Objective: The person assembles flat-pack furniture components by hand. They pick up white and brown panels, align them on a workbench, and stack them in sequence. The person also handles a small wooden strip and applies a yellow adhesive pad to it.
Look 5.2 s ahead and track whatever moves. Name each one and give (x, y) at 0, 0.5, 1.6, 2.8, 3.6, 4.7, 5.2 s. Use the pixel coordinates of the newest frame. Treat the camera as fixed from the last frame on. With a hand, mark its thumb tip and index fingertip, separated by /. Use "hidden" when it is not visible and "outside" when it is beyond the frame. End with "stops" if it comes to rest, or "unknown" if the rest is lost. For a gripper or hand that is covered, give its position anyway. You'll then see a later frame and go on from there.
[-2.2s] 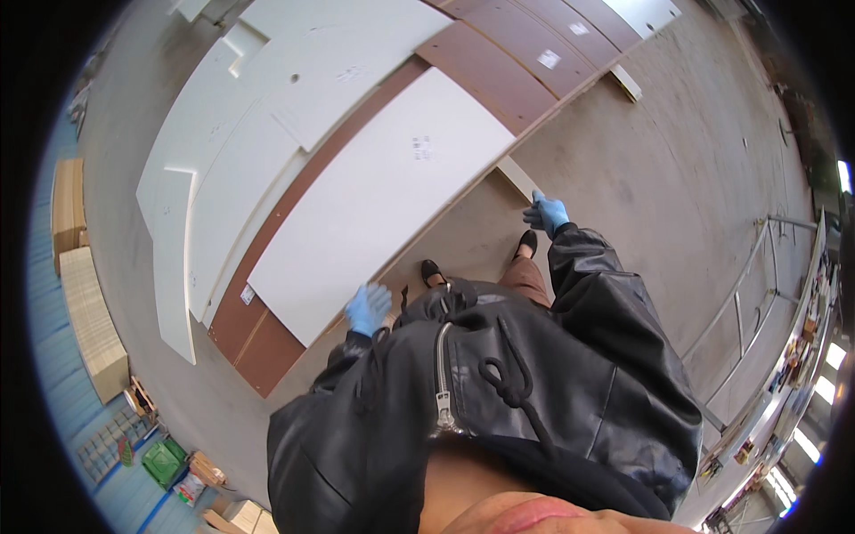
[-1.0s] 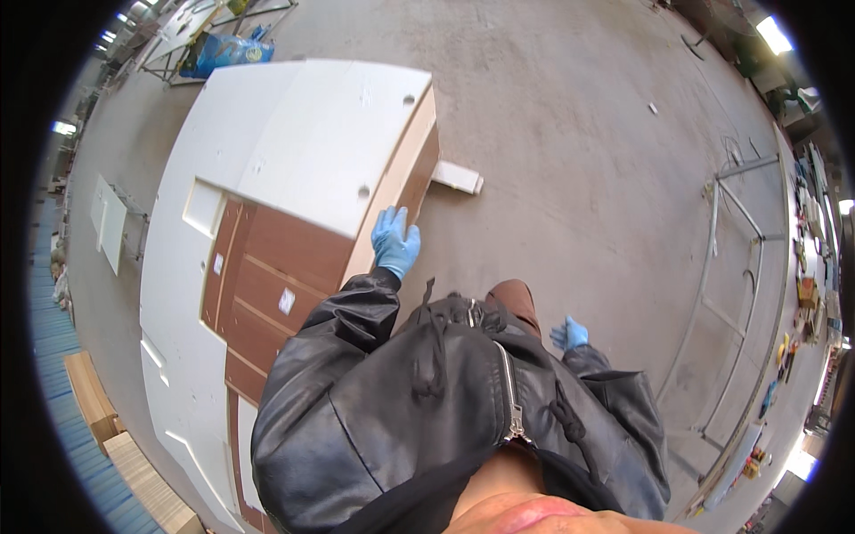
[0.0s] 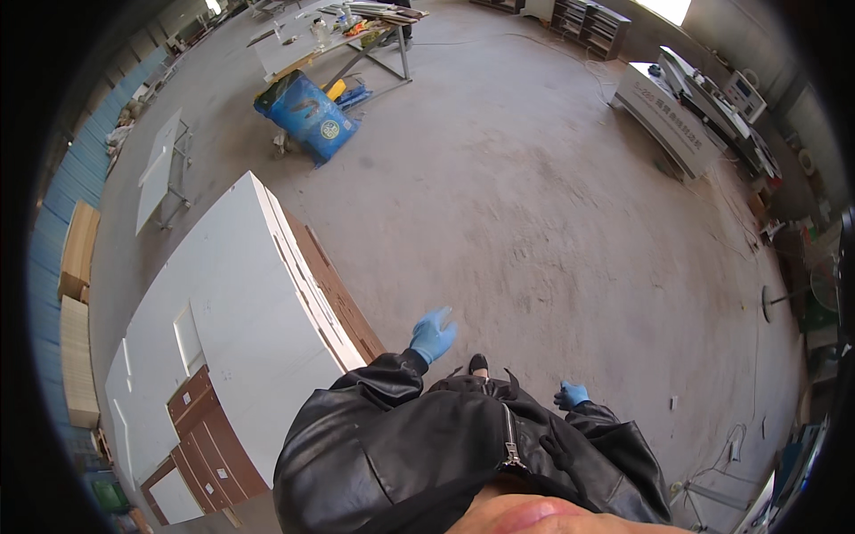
left hand: (454, 323)/(448, 309) (425, 213)/(421, 217) (369, 76)/(367, 80) (407, 17)/(396, 15) (406, 3)/(396, 0) (381, 4)/(371, 4) (369, 3)/(362, 4)
right hand: (561, 383)/(558, 390) (559, 272)/(562, 271) (452, 77)/(453, 83) (460, 21)/(462, 25) (450, 10)/(452, 15) (356, 4)/(353, 5) (346, 12)/(340, 15)

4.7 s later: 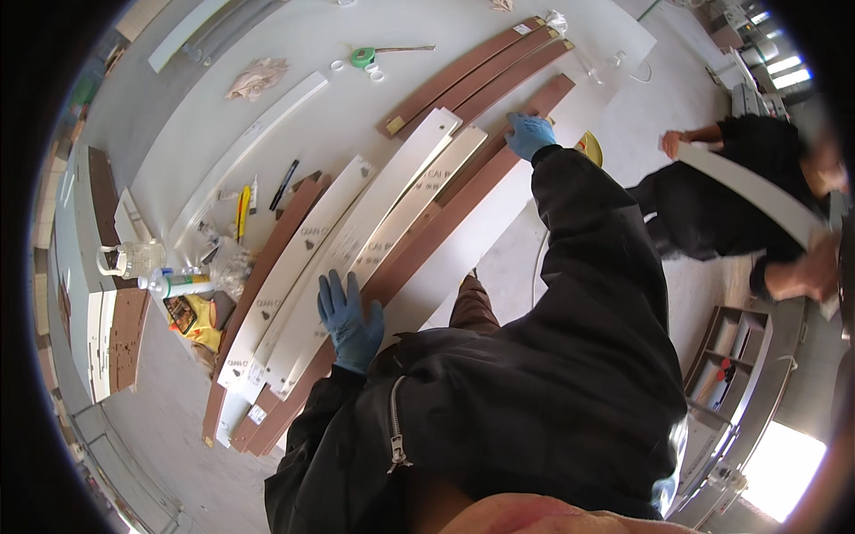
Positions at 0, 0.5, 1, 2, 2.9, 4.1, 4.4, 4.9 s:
brown wooden strip: (510, 79) (510, 81) (510, 46) (382, 172) outside outside outside outside
yellow adhesive pad: (569, 44) (565, 32) outside outside outside outside outside outside
left hand: (374, 305)/(348, 275) (419, 231)/(389, 209) (422, 164)/(394, 136) (392, 349)/(335, 342) outside outside outside outside
right hand: (510, 135)/(513, 122) (503, 106)/(492, 90) (514, 54)/(503, 39) (399, 34)/(364, 38) outside outside stops

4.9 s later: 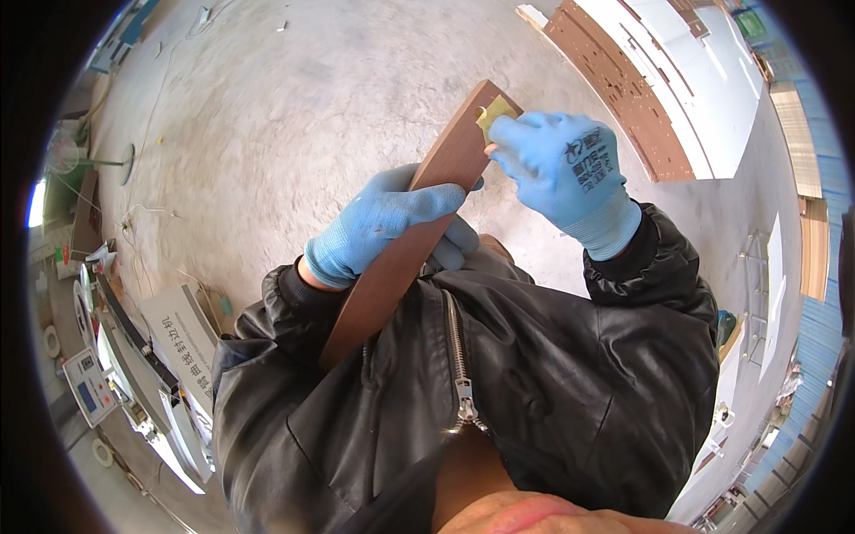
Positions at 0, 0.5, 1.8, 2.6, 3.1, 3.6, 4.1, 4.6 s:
brown wooden strip: (418, 227) (461, 130) outside outside outside outside outside outside
yellow adhesive pad: (494, 116) (524, 53) outside outside outside outside outside outside
left hand: (461, 192)/(473, 193) (502, 100)/(507, 113) outside outside outside outside outside outside
right hand: (494, 151)/(505, 137) (527, 85)/(533, 70) outside outside outside outside outside outside

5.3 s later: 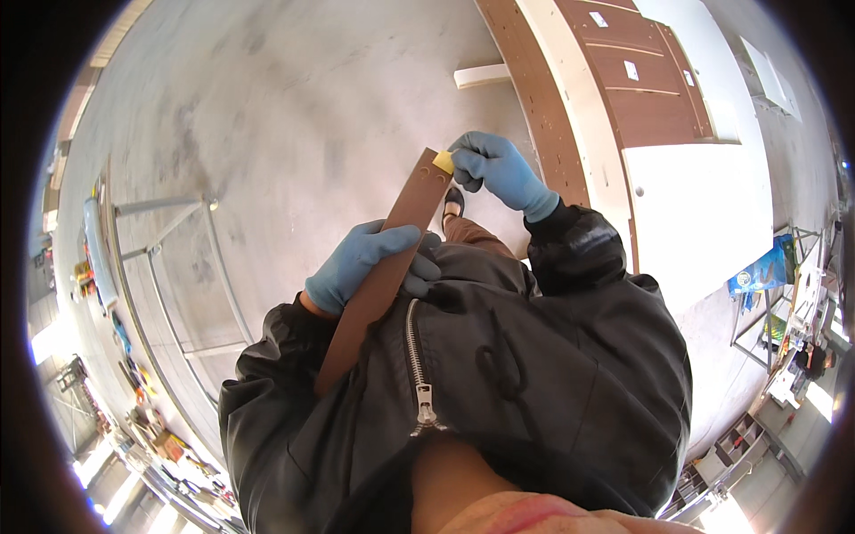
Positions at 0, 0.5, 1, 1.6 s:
brown wooden strip: (389, 271) (369, 59) (359, 22) (394, 81)
yellow adhesive pad: (444, 162) (436, 23) (491, 25) hidden
left hand: (419, 229)/(432, 243) (393, 29)/(409, 60) (380, 8)/(386, 30) (404, 77)/(405, 89)
right hand: (457, 154)/(451, 164) (452, 20)/(449, 23) (494, 27)/(490, 28) (497, 97)/(492, 104)

